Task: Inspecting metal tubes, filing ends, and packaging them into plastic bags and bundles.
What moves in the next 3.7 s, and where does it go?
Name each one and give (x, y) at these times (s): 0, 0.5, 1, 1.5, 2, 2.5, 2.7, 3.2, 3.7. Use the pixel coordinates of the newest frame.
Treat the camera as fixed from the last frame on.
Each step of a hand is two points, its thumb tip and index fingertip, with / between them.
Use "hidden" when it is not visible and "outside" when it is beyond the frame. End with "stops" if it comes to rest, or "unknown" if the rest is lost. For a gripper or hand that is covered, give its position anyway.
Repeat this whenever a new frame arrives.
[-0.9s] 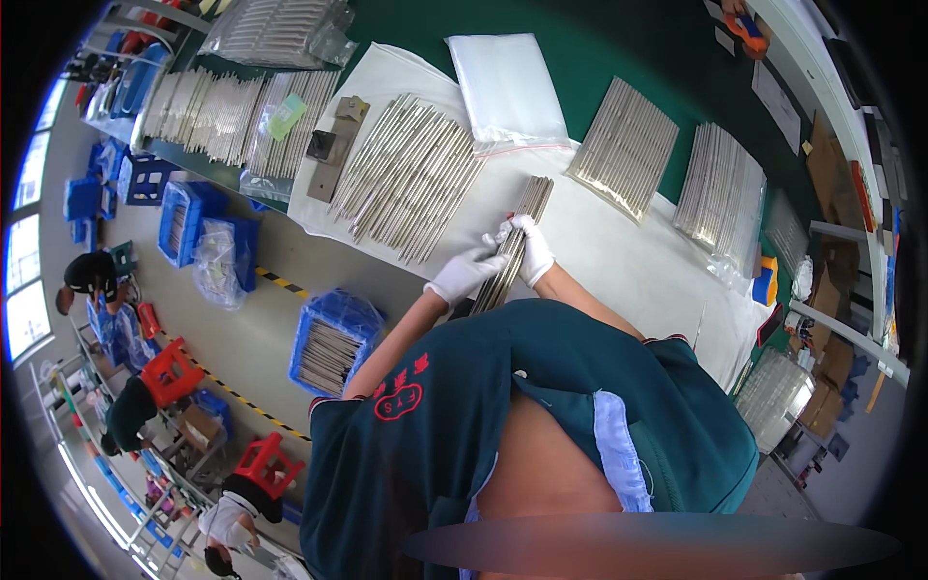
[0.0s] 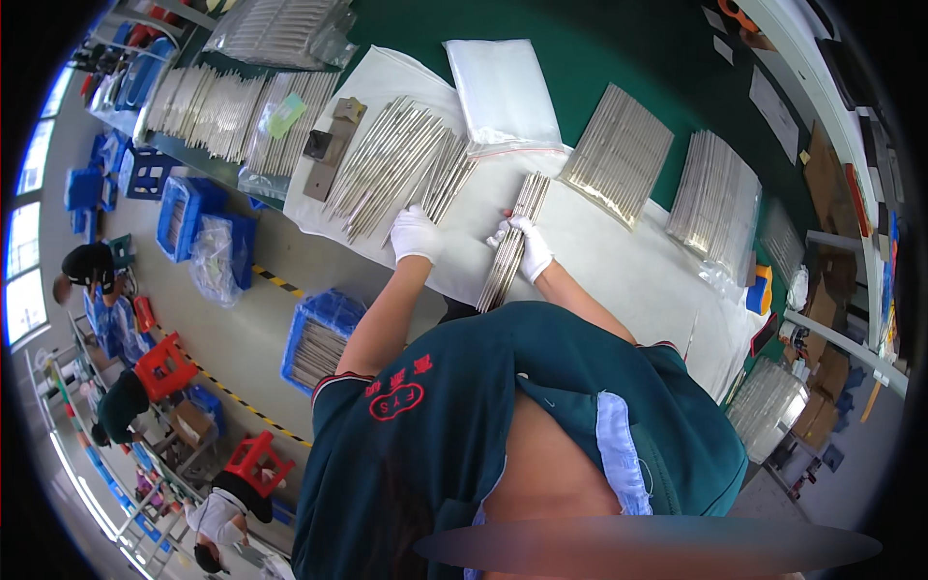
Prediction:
bundle of metal tubes: (512, 242) (512, 242) (516, 228) (530, 236) stops
small bunch of metal tubes: (438, 191) (445, 215) (531, 234) hidden hidden hidden hidden hidden hidden
left hand: (429, 225)/(414, 213) (451, 243)/(447, 237) (521, 274)/(497, 261) (420, 182)/(391, 167) (405, 176)/(353, 162) (410, 200)/(361, 156) (412, 206)/(370, 159) (396, 199)/(359, 154) (368, 184)/(352, 174)
right hand: (510, 220)/(505, 213) (515, 214)/(504, 213) (546, 207)/(502, 206) (542, 218)/(509, 212) stops

